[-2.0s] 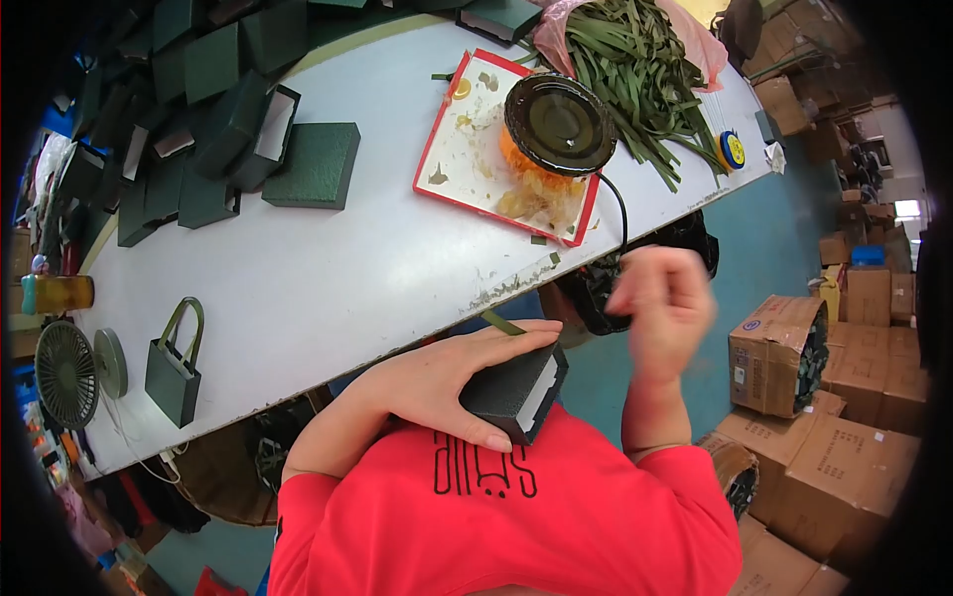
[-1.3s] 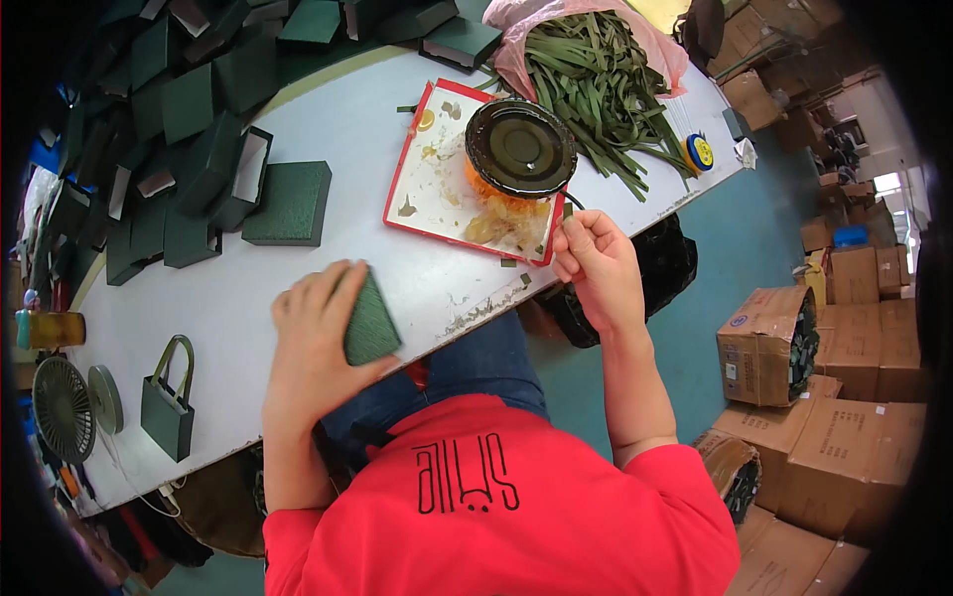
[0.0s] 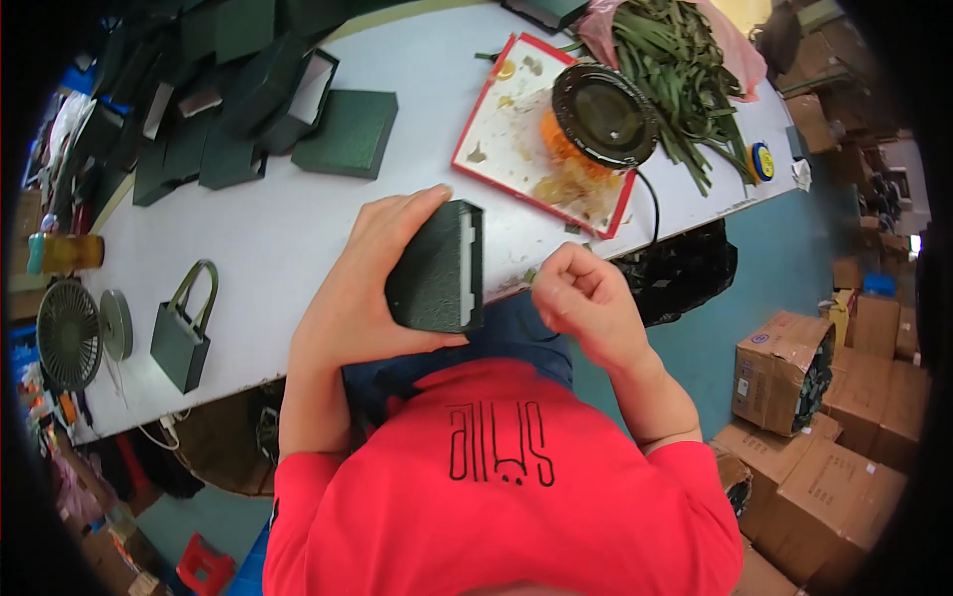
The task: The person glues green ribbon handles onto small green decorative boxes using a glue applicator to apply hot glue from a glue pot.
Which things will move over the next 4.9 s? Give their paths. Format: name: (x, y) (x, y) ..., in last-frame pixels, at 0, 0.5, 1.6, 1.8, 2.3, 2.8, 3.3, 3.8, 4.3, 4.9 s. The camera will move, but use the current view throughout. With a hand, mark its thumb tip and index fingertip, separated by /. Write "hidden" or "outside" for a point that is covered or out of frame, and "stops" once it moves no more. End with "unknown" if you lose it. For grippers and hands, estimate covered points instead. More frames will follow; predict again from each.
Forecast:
small dark green box: (439, 271) (453, 291) (454, 276) (421, 273) (445, 280) (478, 287) (469, 287) (474, 311) (480, 309) (463, 292)
olive green ribbon: (532, 277) (489, 330) (534, 283) (548, 274) (583, 259) (588, 255) (586, 296) (561, 350) (541, 333) (532, 290)
left hand: (455, 334)/(445, 192) (455, 351)/(471, 207) (465, 331)/(460, 199) (438, 333)/(416, 199) (453, 335)/(449, 214) (474, 337)/(493, 222) (473, 343)/(480, 216) (471, 363)/(501, 233) (471, 352)/(506, 247) (456, 341)/(479, 218)
right hand: (540, 283)/(541, 290) (485, 323)/(505, 330) (580, 260)/(544, 243) (640, 239)/(616, 219) (661, 195)/(637, 195) (640, 169)/(619, 178) (625, 211)/(607, 226) (519, 278)/(522, 301) (513, 274)/(512, 297) (543, 275)/(549, 286)

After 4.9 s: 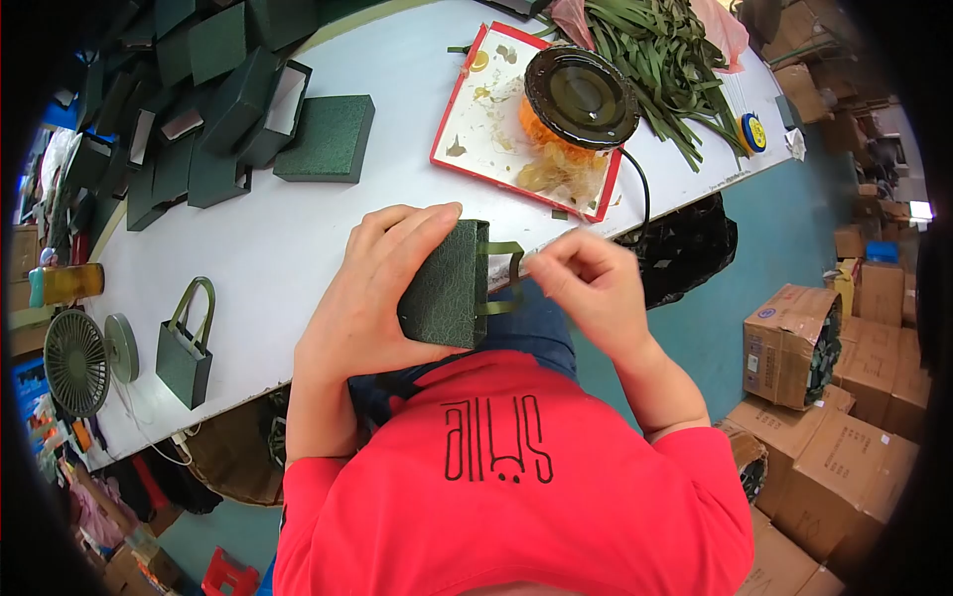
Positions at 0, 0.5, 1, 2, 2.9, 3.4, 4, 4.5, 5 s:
small dark green box: (447, 288) (422, 279) (455, 316) (484, 334) (337, 280) (321, 260) (363, 258) (366, 262) (388, 257)
olive green ribbon: (517, 280) (511, 268) (538, 313) (532, 353) (314, 206) (328, 225) (350, 253) (348, 260) (370, 286)
left hand: (447, 337)/(454, 213) (444, 337)/(414, 195) (460, 373)/(468, 233) (473, 382)/(508, 288) (294, 259)/(287, 265) (341, 306)/(318, 307) (376, 306)/(382, 250) (373, 311)/(375, 221) (403, 304)/(377, 190)
right hand: (528, 264)/(536, 275) (669, 207)/(653, 195) (547, 260)/(554, 207) (518, 299)/(522, 310) (682, 117)/(693, 99) (695, 87)/(701, 80) (626, 158)/(615, 166) (618, 145)/(613, 162) (593, 200)/(588, 212)

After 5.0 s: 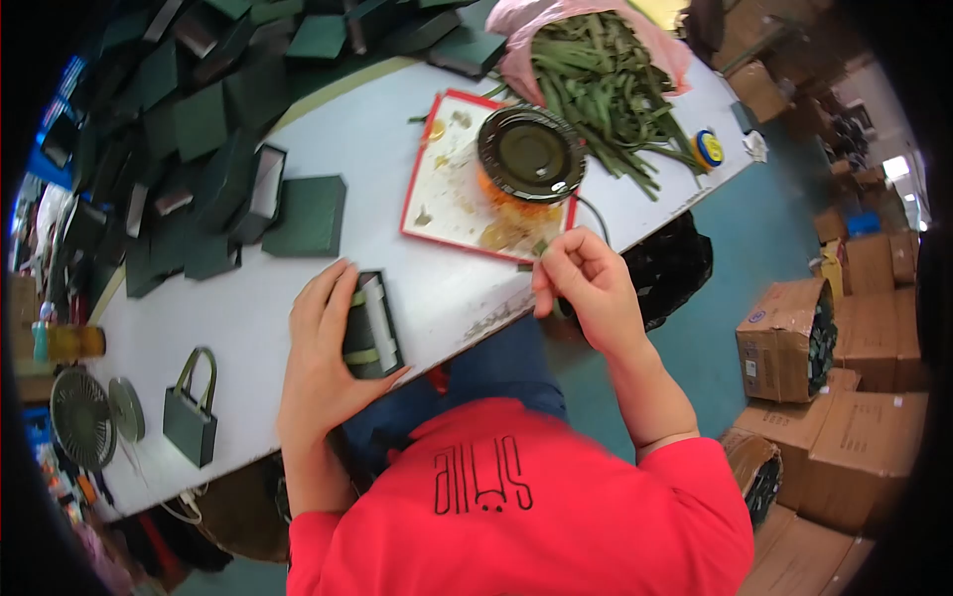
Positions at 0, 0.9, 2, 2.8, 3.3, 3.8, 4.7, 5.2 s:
small dark green box: (369, 325) (411, 347) (382, 336) (414, 330) (414, 330) (420, 351) (424, 355) (406, 351)
olive green ribbon: (356, 352) (403, 375) (367, 366) (401, 361) (399, 360) (404, 381) (411, 382) (395, 381)
olive green ribbon: (545, 268) (445, 365) (508, 310) (519, 292) (528, 286) (499, 390) (479, 357) (468, 339)
left hand: (387, 365)/(353, 267) (424, 375)/(422, 289) (403, 371)/(369, 276) (425, 371)/(410, 270) (425, 372)/(410, 272) (438, 391)/(426, 286) (432, 381)/(435, 292) (421, 382)/(412, 287)
right hand: (545, 254)/(543, 265) (432, 365)/(457, 378) (572, 271)/(548, 254) (567, 204)/(553, 219) (565, 202)/(558, 222) (470, 313)/(475, 327) (462, 303)/(451, 318) (557, 257)/(561, 240)

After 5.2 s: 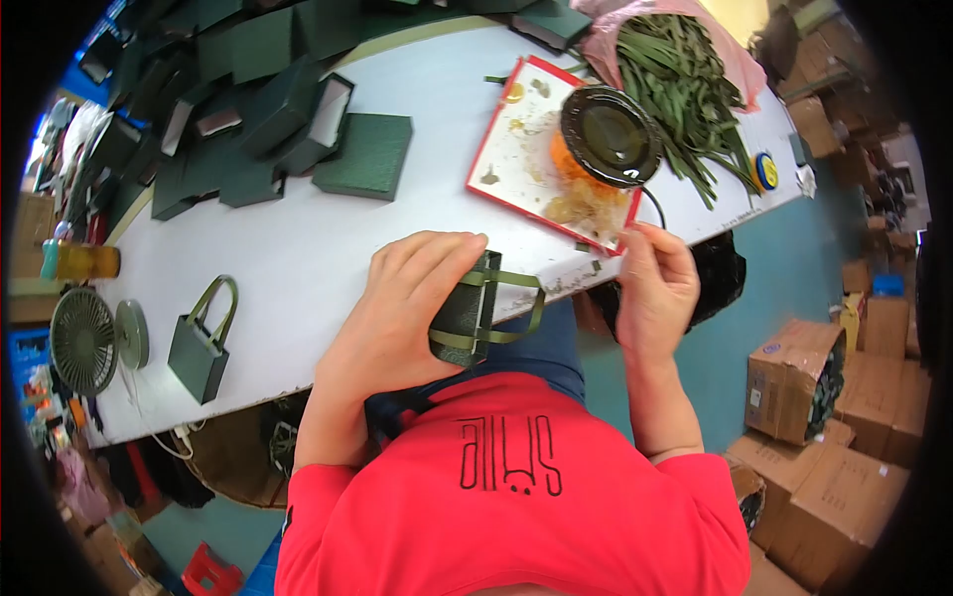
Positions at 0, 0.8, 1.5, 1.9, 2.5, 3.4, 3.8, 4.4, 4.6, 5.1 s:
small dark green box: (466, 308) (193, 351) (193, 373) stops
small dark green box: (319, 122) (319, 122) (300, 100) (369, 279) (384, 277) (385, 277) (385, 278) (385, 279) (388, 282) (393, 289)
olive green ribbon: (447, 338) (188, 290) (224, 278) stops
olive green ribbon: (538, 305) (222, 284) (198, 280) stops
olive green ribbon: hidden hidden hidden hidden (675, 131) (661, 175) (652, 201) (705, 230) (665, 231) (643, 201)
left hand: (469, 344)/(485, 242) (204, 342)/(144, 317) (299, 133)/(278, 95) (348, 241)/(356, 196) (416, 315)/(377, 220) (415, 314)/(383, 227) unknown
right hand: (628, 241)/(634, 225) (696, 229)/(691, 222) (710, 207)/(714, 207) (685, 164)/(685, 162) (675, 126)/(682, 130) (703, 144)/(703, 148) (663, 207)/(658, 195) (723, 225)/(700, 223) (673, 225)/(642, 229) (654, 194)/(640, 201)

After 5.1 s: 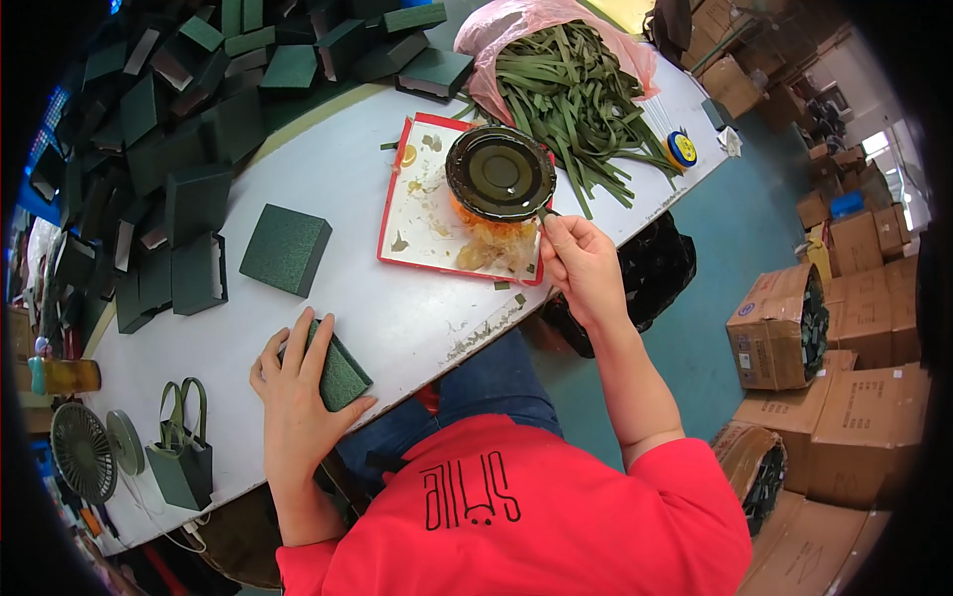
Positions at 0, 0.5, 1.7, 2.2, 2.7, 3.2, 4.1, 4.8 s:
small dark green box: (337, 367) (336, 365) (371, 366) (387, 375) (362, 349) (356, 366) (406, 368) (395, 364)
olive green ribbon: (543, 226) (544, 223) (412, 383) (445, 380) (420, 356) (467, 339) (494, 309) (468, 336)
left hand: (362, 406)/(325, 322) (359, 407)/(320, 319) (398, 406)/(355, 302) (400, 408)/(383, 316) (388, 386)/(343, 292) (380, 407)/(335, 312) (423, 412)/(398, 309) (413, 409)/(382, 306)
right hand: (552, 217)/(542, 227) (546, 214)/(546, 222) (416, 385)/(429, 388) (416, 397)/(438, 399) (464, 391)/(445, 378) (533, 288)/(504, 275) (537, 222)/(529, 231) (524, 256)/(523, 267)

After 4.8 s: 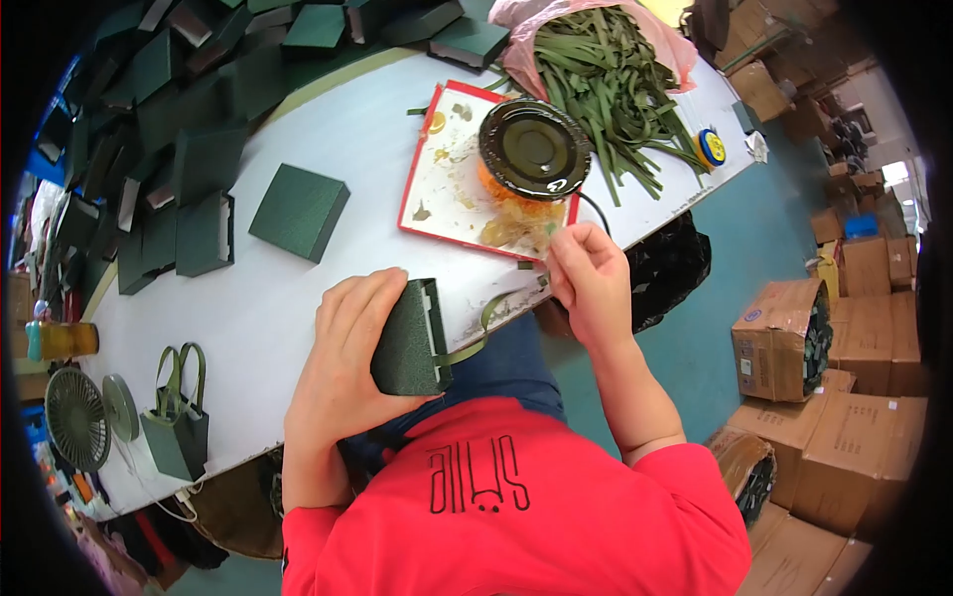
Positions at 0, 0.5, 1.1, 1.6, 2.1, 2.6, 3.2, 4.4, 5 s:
small dark green box: (411, 340) (416, 364) (422, 367) (420, 364) (313, 346) (259, 334) (343, 334) (372, 335) (390, 344)
olive green ribbon: (490, 316) (490, 381) (480, 372) (500, 358) (360, 249) (198, 284) (349, 331) (365, 333) (379, 342)
olive green ribbon: hidden hidden hidden hidden hidden (638, 195) (576, 216) (559, 234) (433, 370)
left hand: (425, 388)/(404, 278) (428, 407)/(419, 289) (424, 401)/(430, 305) (426, 407)/(425, 301) (319, 349)/(291, 297) (274, 360)/(247, 387) (363, 379)/(351, 312) (395, 379)/(362, 284) (415, 389)/(389, 280)
right hand: (556, 238)/(553, 248) (456, 329)/(468, 338) (448, 331)/(460, 348) (477, 295)/(463, 296) (626, 193)/(631, 192) (631, 202)/(644, 213) (586, 234)/(580, 227) (573, 223)/(573, 236) (425, 372)/(445, 378)

